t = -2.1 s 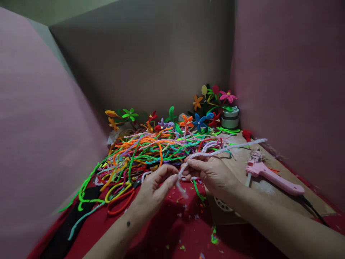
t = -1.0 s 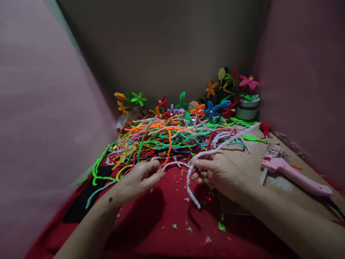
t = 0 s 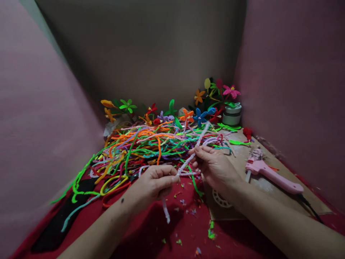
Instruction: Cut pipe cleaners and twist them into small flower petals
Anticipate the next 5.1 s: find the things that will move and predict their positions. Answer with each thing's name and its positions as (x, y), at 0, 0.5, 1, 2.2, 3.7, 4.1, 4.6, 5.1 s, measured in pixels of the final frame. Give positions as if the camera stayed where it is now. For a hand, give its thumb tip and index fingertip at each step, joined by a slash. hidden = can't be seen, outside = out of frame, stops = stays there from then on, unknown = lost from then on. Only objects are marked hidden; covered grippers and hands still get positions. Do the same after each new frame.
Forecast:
lavender pipe cleaner: (184, 165) (186, 166) (185, 171) (171, 188) (172, 199) (175, 200) (172, 202) (166, 204)
left hand: (181, 179)/(179, 186) (185, 172)/(188, 177) (188, 176)/(187, 187) (184, 169)/(185, 177) (178, 178)/(180, 179) (178, 177)/(179, 180) (179, 176)/(180, 178) (145, 169)/(142, 176)
right hand: (194, 148)/(192, 152) (191, 151)/(190, 154) (194, 150)/(196, 151) (186, 164)/(188, 162) (181, 173)/(187, 167) (180, 172)/(185, 168) (181, 174)/(185, 174) (180, 174)/(184, 174)

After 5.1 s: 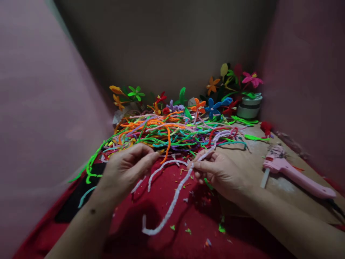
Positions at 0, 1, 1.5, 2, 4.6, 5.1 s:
lavender pipe cleaner: (177, 194) (185, 204) (186, 205) (176, 195) (181, 203) (172, 200)
red and yellow scissors: hidden hidden (108, 156) (162, 178) (147, 174) (135, 171)
right hand: (193, 165)/(196, 166) (193, 168)/(195, 164) (195, 165)/(196, 162) (195, 166)/(198, 163) (196, 173)/(198, 164) (197, 166)/(190, 166)

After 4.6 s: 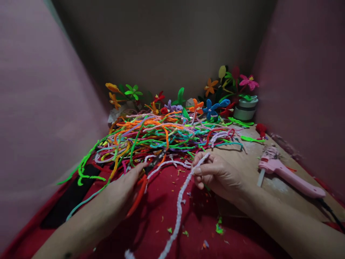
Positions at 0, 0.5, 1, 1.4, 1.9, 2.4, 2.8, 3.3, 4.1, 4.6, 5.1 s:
lavender pipe cleaner: (180, 205) (170, 201) (171, 195) (182, 150) (191, 165) (193, 184) (194, 186) (195, 183) (193, 188) (194, 158) (229, 186)
red and yellow scissors: (144, 175) (132, 171) (124, 181) (124, 181) (124, 181) (124, 181) (124, 181) (124, 181) (124, 181) (124, 181) (124, 179)
left hand: (139, 183)/(147, 164) (132, 173)/(136, 167) (172, 208)/(177, 187) (151, 141)/(164, 143) (170, 137)/(180, 139) (192, 152)/(194, 147) (191, 153)/(195, 154) (192, 162)/(192, 161) (191, 167)/(191, 167) (157, 148)/(162, 148) (125, 184)/(126, 183)
right hand: (195, 173)/(197, 165) (196, 166)/(189, 167) (199, 155)/(194, 155) (220, 131)/(222, 138) (218, 136)/(210, 135) (202, 153)/(196, 162) (199, 159)/(200, 170) (196, 163)/(194, 171) (196, 169)/(196, 176) (234, 130)/(230, 129) (224, 142)/(226, 141)

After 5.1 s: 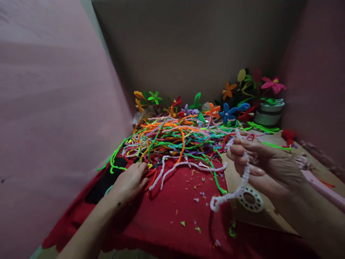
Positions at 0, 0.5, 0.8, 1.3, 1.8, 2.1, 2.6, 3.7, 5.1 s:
lavender pipe cleaner: (243, 186) (204, 187) (199, 181) (200, 180) (204, 182) (205, 186) (196, 184) (208, 170) (205, 169)
red and yellow scissors: (147, 170) (136, 170) (168, 176) (186, 179) (191, 175) (196, 171) (202, 167) (204, 178) (195, 173)
left hand: (146, 176)/(147, 175) (132, 174)/(129, 175) (157, 187)/(161, 184) (169, 187)/(178, 184) unknown
right hand: (239, 144)/(241, 143) (218, 155)/(221, 154) (217, 158)/(219, 158) (216, 162)/(213, 164) (221, 163)/(220, 168) (222, 163)/(221, 167) (230, 156)/(229, 164) (226, 155)/(229, 163) (229, 154)/(225, 162)

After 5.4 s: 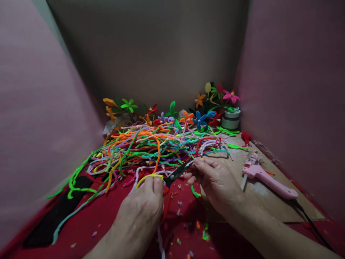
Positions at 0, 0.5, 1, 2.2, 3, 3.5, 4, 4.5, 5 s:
lavender pipe cleaner: (178, 175) (175, 172) (163, 200) (172, 171) (190, 170) (184, 168) (180, 170) (176, 170) (174, 160)
red and yellow scissors: (164, 184) (159, 182) (154, 186) (117, 185) stops
left hand: (146, 194)/(157, 196) (144, 194)/(153, 195) (136, 197)/(143, 198) (180, 174)/(183, 184) (171, 167)/(171, 170) (170, 155)/(166, 159) (175, 156)/(176, 157) (169, 153)/(170, 156) (173, 156)/(174, 159)
right hand: (194, 159)/(191, 169) (196, 157)/(191, 166) (194, 160)/(192, 168) (198, 150)/(194, 151) (186, 164)/(191, 170) (183, 165)/(187, 173) (181, 171)/(185, 179) (179, 176)/(177, 186) (180, 171)/(182, 184)

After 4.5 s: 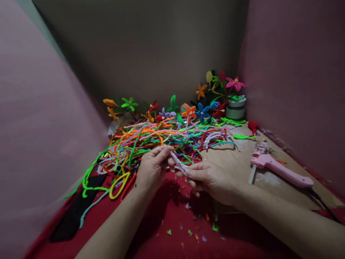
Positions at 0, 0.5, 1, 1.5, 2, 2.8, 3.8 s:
lavender pipe cleaner: (181, 165) (178, 156) stops
left hand: (172, 149)/(174, 152) (176, 152)/(178, 154) (183, 158)/(183, 163) (185, 160)/(185, 164) (188, 162)/(183, 173) (182, 157)/(179, 163) (184, 159)/(180, 169)
right hand: (184, 172)/(183, 181) (185, 166)/(188, 179) (191, 170)/(187, 174) (190, 169)/(191, 174) (188, 174)/(191, 185) (187, 176)/(188, 185) (190, 177)/(189, 177)

